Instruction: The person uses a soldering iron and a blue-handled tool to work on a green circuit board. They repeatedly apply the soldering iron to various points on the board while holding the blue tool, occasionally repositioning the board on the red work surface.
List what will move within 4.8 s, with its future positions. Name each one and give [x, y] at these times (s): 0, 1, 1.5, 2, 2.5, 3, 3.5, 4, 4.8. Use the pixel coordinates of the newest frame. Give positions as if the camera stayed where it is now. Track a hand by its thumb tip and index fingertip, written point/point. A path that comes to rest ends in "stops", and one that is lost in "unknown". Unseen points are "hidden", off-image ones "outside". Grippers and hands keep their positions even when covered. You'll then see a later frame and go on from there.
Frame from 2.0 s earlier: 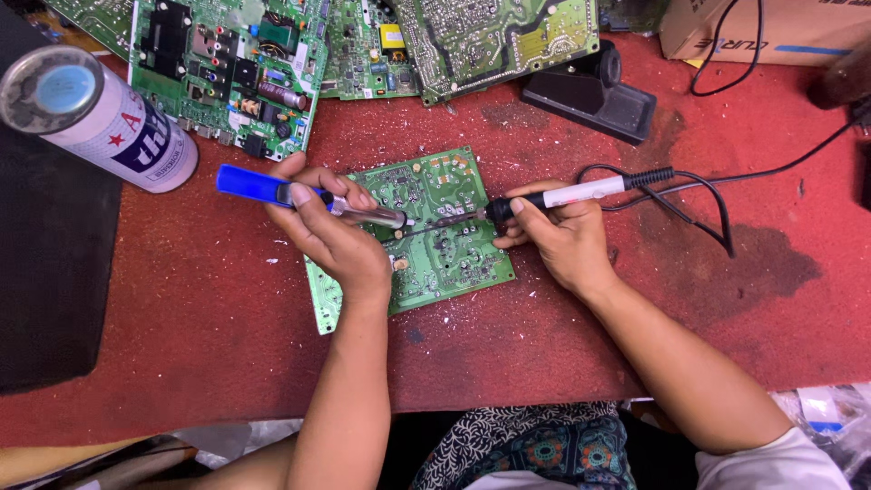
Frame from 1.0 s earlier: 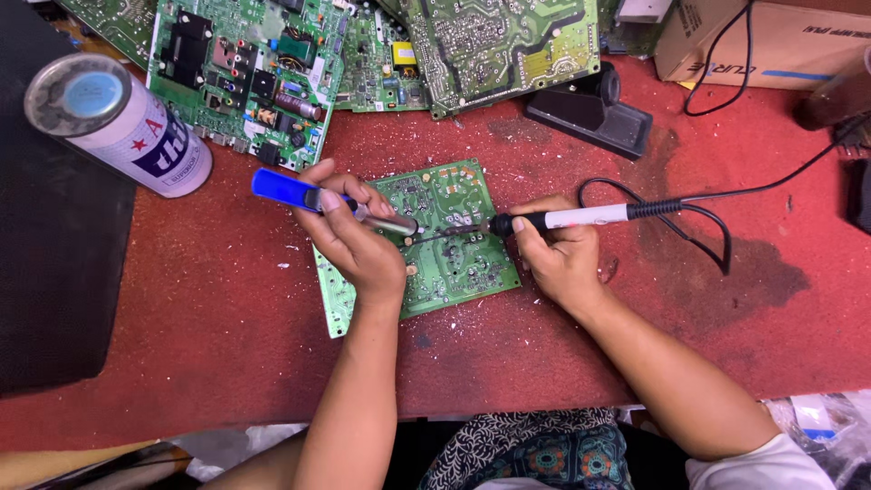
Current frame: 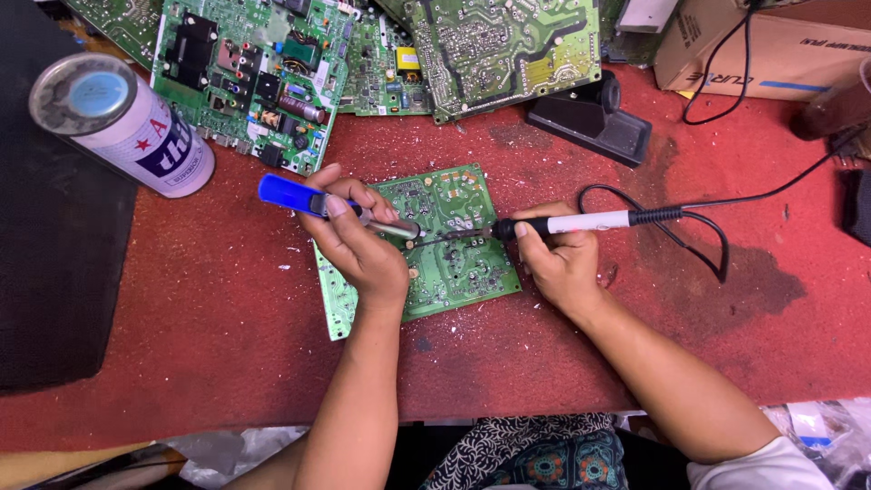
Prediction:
white and black soldering iron: [559, 223] [557, 213] [560, 231] [561, 226] [563, 227] [564, 231] [563, 233] [562, 234] [555, 256]
right hand: [520, 223]/[517, 213] [514, 217]/[509, 208] [516, 232]/[514, 220] [522, 229]/[516, 218] [521, 230]/[517, 219] [525, 232]/[519, 221] [523, 232]/[517, 223] [524, 231]/[518, 222] [512, 251]/[515, 236]

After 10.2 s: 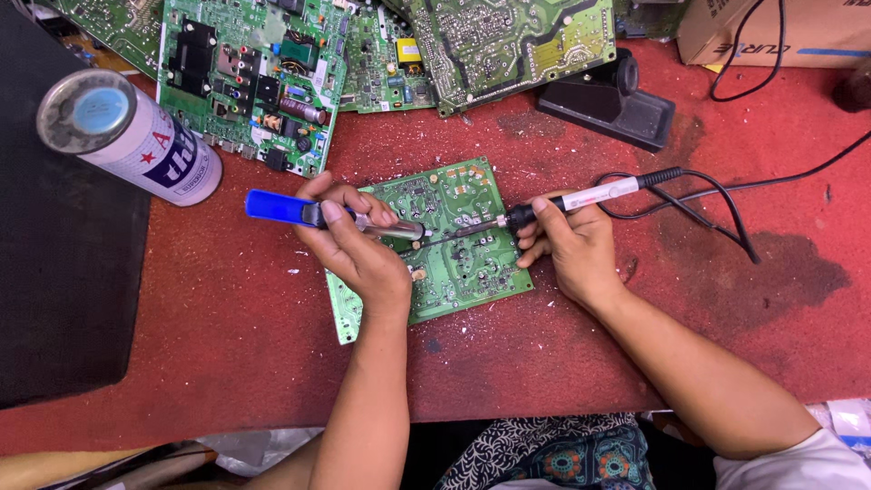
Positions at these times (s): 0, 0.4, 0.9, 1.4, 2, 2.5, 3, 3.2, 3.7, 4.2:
white and black soldering iron: [572, 201] [566, 202] [573, 198] [566, 217] [571, 201] [578, 193] [580, 188] stops
left hand: [327, 206]/[321, 179] [328, 206]/[323, 179] [298, 209]/[296, 184] [301, 208]/[300, 184] [299, 210]/[298, 185] [300, 210]/[299, 185] [305, 206]/[306, 183] [307, 206]/[308, 183] [306, 207]/[307, 182] [300, 207]/[302, 184]
right hand: [536, 202]/[526, 205] [532, 200]/[522, 204] [542, 197]/[530, 203] [523, 220]/[519, 215] [536, 202]/[529, 203] [547, 194]/[540, 200] [550, 188]/[539, 195] [551, 186]/[542, 194] [551, 185]/[545, 198] [545, 179]/[536, 200]

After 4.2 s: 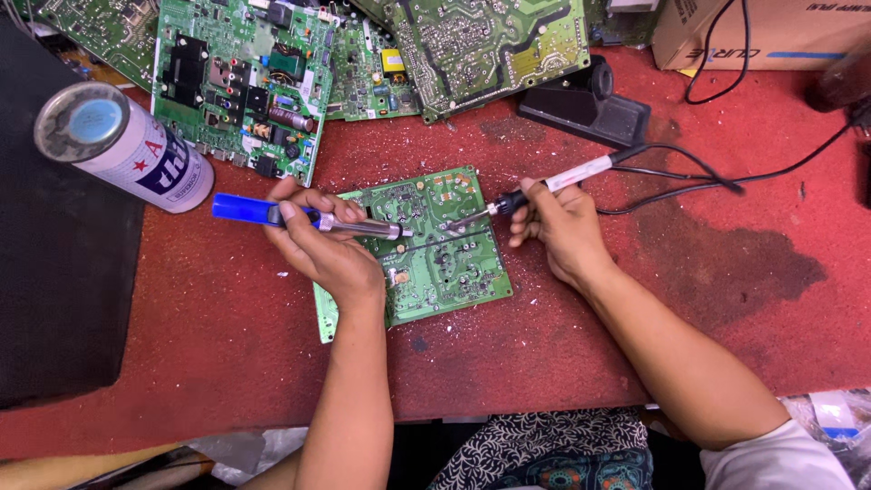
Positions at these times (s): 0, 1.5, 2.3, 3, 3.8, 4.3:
white and black soldering iron: [553, 184] [532, 205] [546, 193] stops
right hand: [523, 180]/[515, 200] [503, 207]/[495, 221] [519, 190]/[507, 202] [521, 188]/[508, 197] [523, 196]/[510, 203] [525, 195]/[511, 201]

